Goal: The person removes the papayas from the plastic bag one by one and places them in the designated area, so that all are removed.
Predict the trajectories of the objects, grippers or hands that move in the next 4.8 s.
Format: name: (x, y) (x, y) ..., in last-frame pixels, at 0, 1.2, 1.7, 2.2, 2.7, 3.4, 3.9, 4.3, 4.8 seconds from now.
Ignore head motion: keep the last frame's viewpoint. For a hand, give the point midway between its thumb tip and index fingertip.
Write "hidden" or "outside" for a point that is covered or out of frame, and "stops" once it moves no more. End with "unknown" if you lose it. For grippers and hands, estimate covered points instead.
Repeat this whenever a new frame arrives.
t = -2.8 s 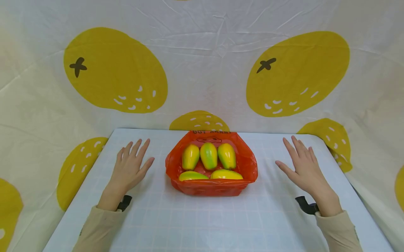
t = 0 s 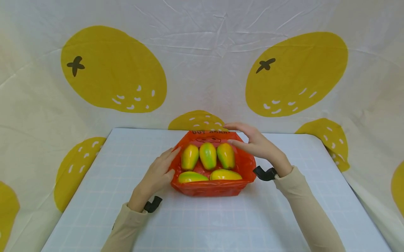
yellow-green papaya: (225, 176) (225, 176) (225, 176) (224, 176) (224, 177) (223, 173) (222, 165) (223, 160) (225, 154)
right hand: (226, 137) (210, 171) (217, 176) (222, 177) (221, 179) (220, 173) (218, 164) (219, 158) (224, 151)

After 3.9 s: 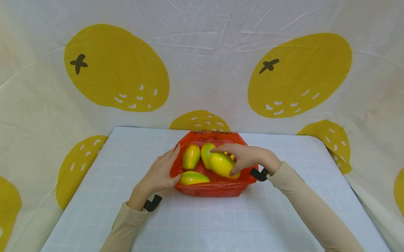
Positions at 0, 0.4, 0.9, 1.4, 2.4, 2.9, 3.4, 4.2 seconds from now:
yellow-green papaya: (224, 166) (225, 161) (227, 155) (234, 152) (268, 141) (275, 142) (270, 146) (263, 151)
right hand: (220, 164) (221, 159) (226, 152) (237, 150) (276, 139) (283, 138) (275, 141) (267, 146)

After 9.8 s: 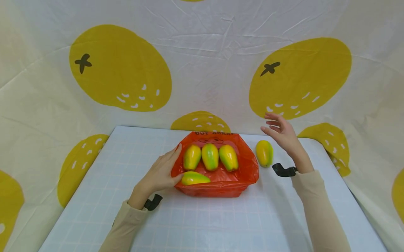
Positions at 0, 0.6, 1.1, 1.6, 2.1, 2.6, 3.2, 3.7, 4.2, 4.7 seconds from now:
yellow-green papaya: (195, 178) (195, 178) (195, 178) (195, 178) (195, 178) (195, 179) (194, 181) (194, 179) (196, 173) (205, 164)
right hand: (264, 120) (231, 117) (205, 134) (191, 163) (190, 180) (193, 179) (192, 180) (191, 179) (192, 174) (202, 163)

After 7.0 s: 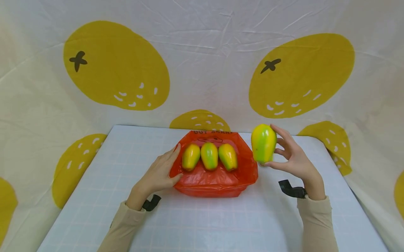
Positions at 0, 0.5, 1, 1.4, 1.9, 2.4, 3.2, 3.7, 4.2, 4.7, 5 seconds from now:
yellow-green papaya: (263, 143) (284, 139) (291, 139) (289, 146) (285, 151) stops
right hand: (270, 146) (290, 142) (296, 141) (293, 145) (287, 150) (284, 152) (287, 150) stops

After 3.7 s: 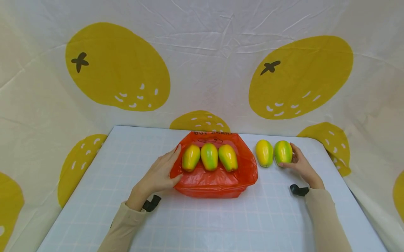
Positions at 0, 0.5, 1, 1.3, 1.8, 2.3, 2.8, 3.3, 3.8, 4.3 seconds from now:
right hand: (287, 153) (286, 154) (286, 154) (287, 153) (290, 151) (292, 144) (292, 138) (283, 134) (264, 131) (244, 133)

